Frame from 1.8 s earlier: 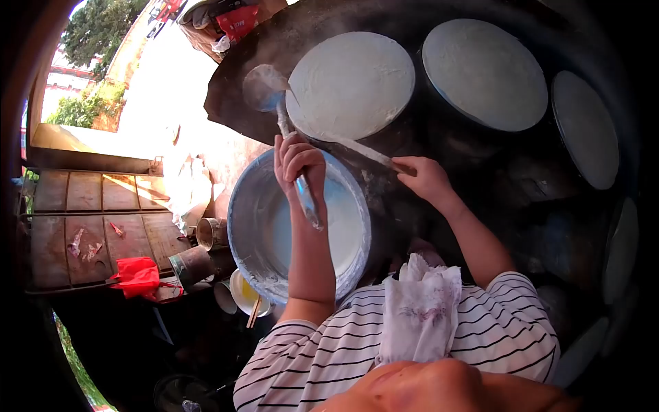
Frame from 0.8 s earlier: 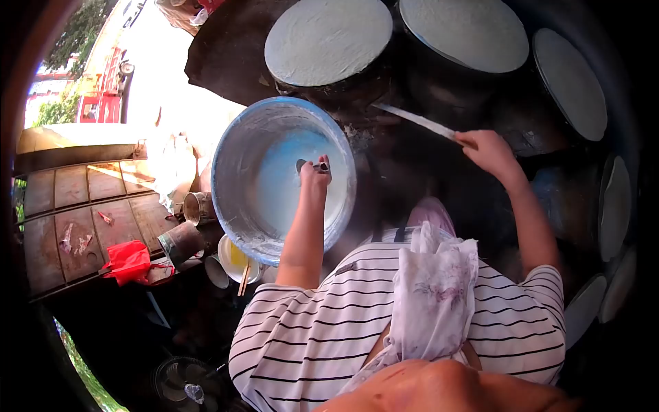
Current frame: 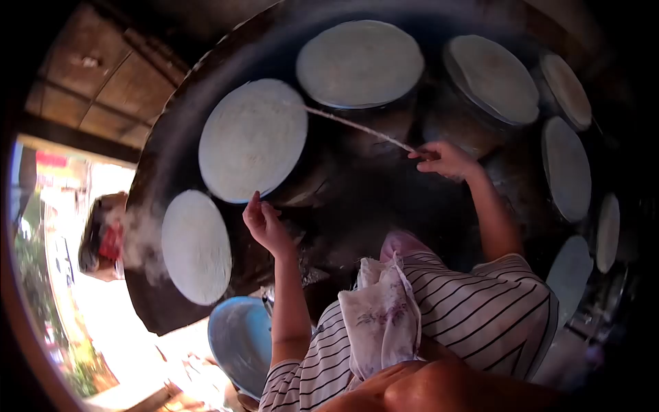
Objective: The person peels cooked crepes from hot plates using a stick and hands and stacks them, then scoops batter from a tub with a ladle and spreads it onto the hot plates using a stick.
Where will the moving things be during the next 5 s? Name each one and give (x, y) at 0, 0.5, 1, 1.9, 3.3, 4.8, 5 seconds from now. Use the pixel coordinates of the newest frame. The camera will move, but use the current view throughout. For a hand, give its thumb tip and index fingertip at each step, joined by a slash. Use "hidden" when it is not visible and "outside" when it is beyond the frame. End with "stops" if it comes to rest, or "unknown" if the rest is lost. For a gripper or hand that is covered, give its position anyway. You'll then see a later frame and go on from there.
metal ladle: (269, 299) hidden hidden hidden hidden (298, 356) (270, 357)
long flat spreading stick: (366, 130) (527, 55) (523, 28) (603, 169) (617, 279) (276, 322) (258, 323)
round thin crepe: (494, 78) (492, 83) (507, 71) (573, 172) (623, 235) hidden hidden
round thin crepe: (566, 168) (566, 168) (566, 168) hidden (604, 238) hidden hidden
left hand: (265, 204)/(254, 195) (467, 54)/(450, 38) (471, 33)/(466, 35) (562, 121)/(555, 116) (614, 211)/(615, 212) (298, 360)/(289, 362) (270, 361)/(263, 360)
right hand: (419, 168)/(415, 158) (532, 89)/(533, 88) (543, 74)/(544, 71) (593, 196)/(593, 200) (608, 271)/(608, 270) (286, 312)/(277, 314) (276, 318)/(270, 316)

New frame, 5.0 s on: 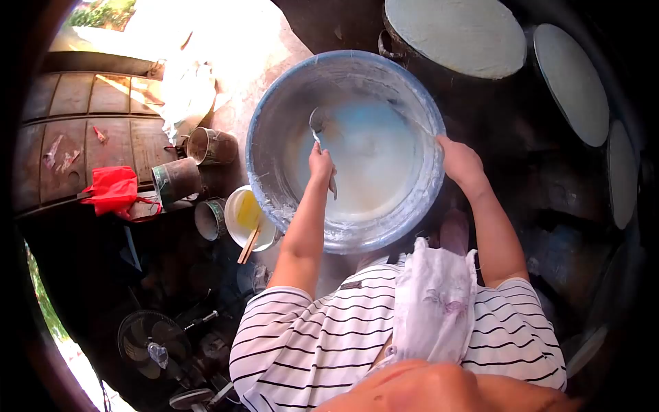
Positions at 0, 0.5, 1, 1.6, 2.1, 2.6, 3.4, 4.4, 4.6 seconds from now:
metal ladle: (320, 147) (347, 142) (360, 147) (379, 147) (330, 196) (331, 168) hidden (623, 287) (627, 276)
long flat spreading stick: (420, 126) (399, 158) (384, 177) (395, 167) (427, 200) (443, 193) (576, 347) (603, 319) (600, 330)
left hand: (326, 151)/(316, 141) (351, 149)/(348, 138) (361, 158)/(359, 145) (381, 147)/(381, 149) (319, 203)/(327, 212) (314, 161)/(326, 198) unknown
right hand: (451, 152)/(440, 139) (422, 195)/(417, 179) (395, 215)/(396, 197) (406, 200)/(407, 182) (454, 264)/(450, 230) (459, 269)/(455, 236) (555, 351)/(559, 349) (594, 312)/(598, 314) (593, 322)/(596, 321)

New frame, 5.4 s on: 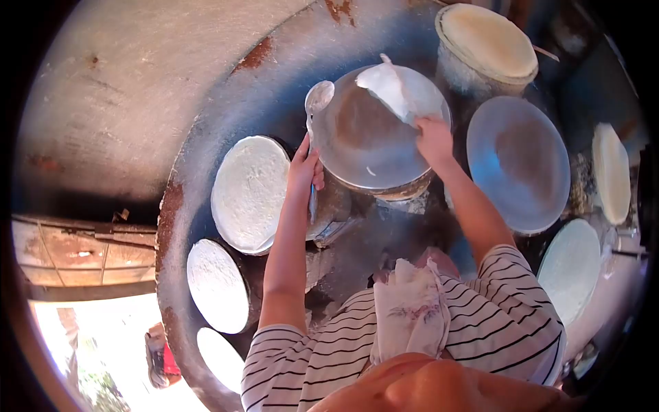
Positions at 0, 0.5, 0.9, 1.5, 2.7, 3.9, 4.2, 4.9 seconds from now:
metal ladle: (311, 136) (317, 156) (343, 180) (372, 187) (242, 238) (383, 163) (408, 137) (424, 176)
long flat spreading stick: (404, 98) (387, 110) (378, 115) (364, 93) (326, 187) (441, 166) (470, 139) (422, 179)
left hand: (318, 150)/(311, 134) (332, 174)/(315, 160) (364, 208)/(344, 191) (385, 229)/(371, 211) (250, 261)/(241, 229) (393, 195)/(378, 162) (409, 157)/(408, 137) (415, 174)/(420, 187)
right hand: (425, 133)/(419, 123) (429, 113)/(418, 107) (430, 114)/(416, 112) (416, 95)/(402, 91) (329, 210)/(333, 204) (463, 205)/(455, 196) (486, 189)/(483, 174) (438, 209)/(436, 196)

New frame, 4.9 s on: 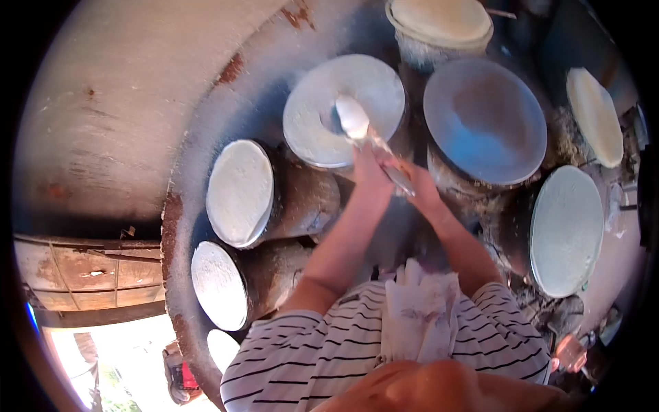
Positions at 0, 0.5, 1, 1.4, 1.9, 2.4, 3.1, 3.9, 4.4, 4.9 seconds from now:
metal ladle: (373, 139) (428, 60) (541, 135) (510, 97) (464, 99) (458, 95) (493, 180) (491, 196) (457, 148) (393, 171)
long flat spreading stick: (381, 147) (469, 144) (542, 147) (544, 125) (539, 117) (498, 103) (500, 87) (514, 134) (534, 152) (478, 191)
left hand: (365, 139)/(370, 150) (418, 39)/(410, 79) (543, 129)/(542, 131) (517, 107)/(510, 89) (472, 111)/(464, 93) (470, 137)/(454, 115) (491, 213)/(487, 189) (493, 216)/(487, 191) (465, 189)/(448, 150) (397, 209)/(386, 165)
right hand: (402, 173)/(398, 161) (449, 206)/(449, 190) (517, 183)/(527, 173) (537, 170)/(538, 158) (542, 170)/(540, 155) (525, 139)/(516, 131) (530, 103)/(526, 97) (552, 145)/(545, 140) (540, 221)/(542, 205) (468, 217)/(474, 208)

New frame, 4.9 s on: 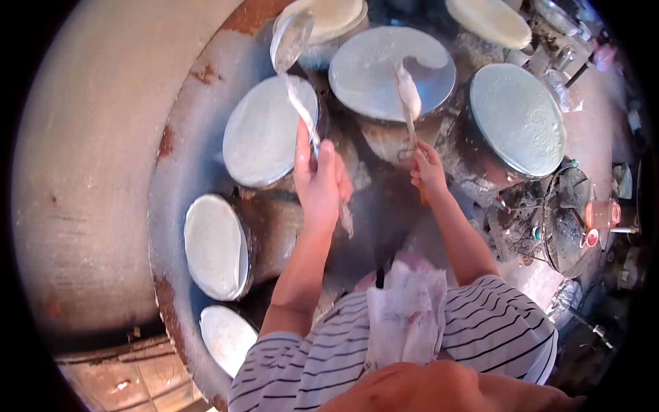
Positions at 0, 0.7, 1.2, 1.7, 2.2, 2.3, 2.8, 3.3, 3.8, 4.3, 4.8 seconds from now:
metal ladle: (307, 118) (386, 73) (438, 39) (419, 49) (440, 63) (445, 50) outside (362, 401) hidden hidden hidden
long flat spreading stick: (410, 124) (440, 88) (465, 62) (441, 67) (447, 73) (432, 54) (345, 264) (254, 386) (234, 387) (159, 253) (178, 218)
round thin crepe: (227, 338) (227, 338) (227, 338) (227, 338) (227, 338) (227, 338) (227, 338) (227, 338) (227, 350) (197, 277) (219, 248)
round thin crepe: (215, 247) (215, 247) (215, 247) (215, 247) (215, 247) (215, 247) (215, 247) (215, 247) (215, 247) (215, 247) (198, 231)
left hand: (326, 145)/(301, 121) (397, 106)/(373, 84) (443, 70)/(419, 54) (415, 50)/(407, 49) (422, 65)/(424, 74) (435, 70)/(436, 81) outside/(394, 408) (370, 402)/(366, 398) (250, 380)/(242, 384) (190, 318)/(185, 314) (241, 275)/(236, 272)
right hand: (415, 149)/(416, 140) (465, 116)/(458, 110) (476, 83)/(469, 70) (474, 89)/(462, 79) (470, 88)/(461, 75) (473, 82)/(466, 75) (395, 225)/(380, 222) (264, 349)/(257, 353) (227, 350)/(224, 351) (177, 258)/(176, 258) (232, 226)/(231, 228)

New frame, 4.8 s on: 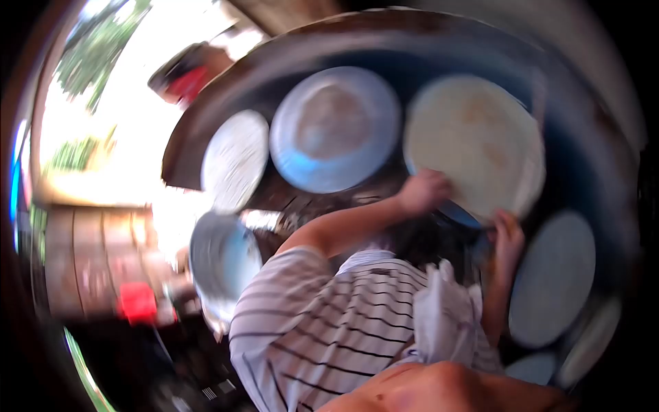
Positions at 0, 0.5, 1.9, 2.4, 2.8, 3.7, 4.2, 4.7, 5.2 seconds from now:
long flat spreading stick: (537, 129) (592, 139) (241, 104) (245, 84) (251, 61) hidden hidden hidden (438, 279)
round thin crepe: (475, 147) (525, 116) (239, 163) (216, 139) (207, 84) (541, 363) (592, 350) (592, 346) hidden
round thin crepe: (509, 142) (540, 134) hidden hidden hidden hidden hidden hidden hidden
round thin crepe: (235, 161) (235, 161) hidden (224, 151) (211, 90) (534, 365) hidden hidden hidden
left hand: (439, 200)/(445, 194) (512, 114)/(511, 107) (222, 211)/(223, 206) (188, 160)/(186, 158) (164, 86)/(160, 81) unknown
right hand: (500, 219)/(497, 212) (575, 172)/(569, 164) (262, 134)/(265, 131) (254, 111)/(257, 112) (251, 74)/(253, 80) outside (576, 383)/(572, 387) (565, 387)/(561, 389) (415, 320)/(414, 329)

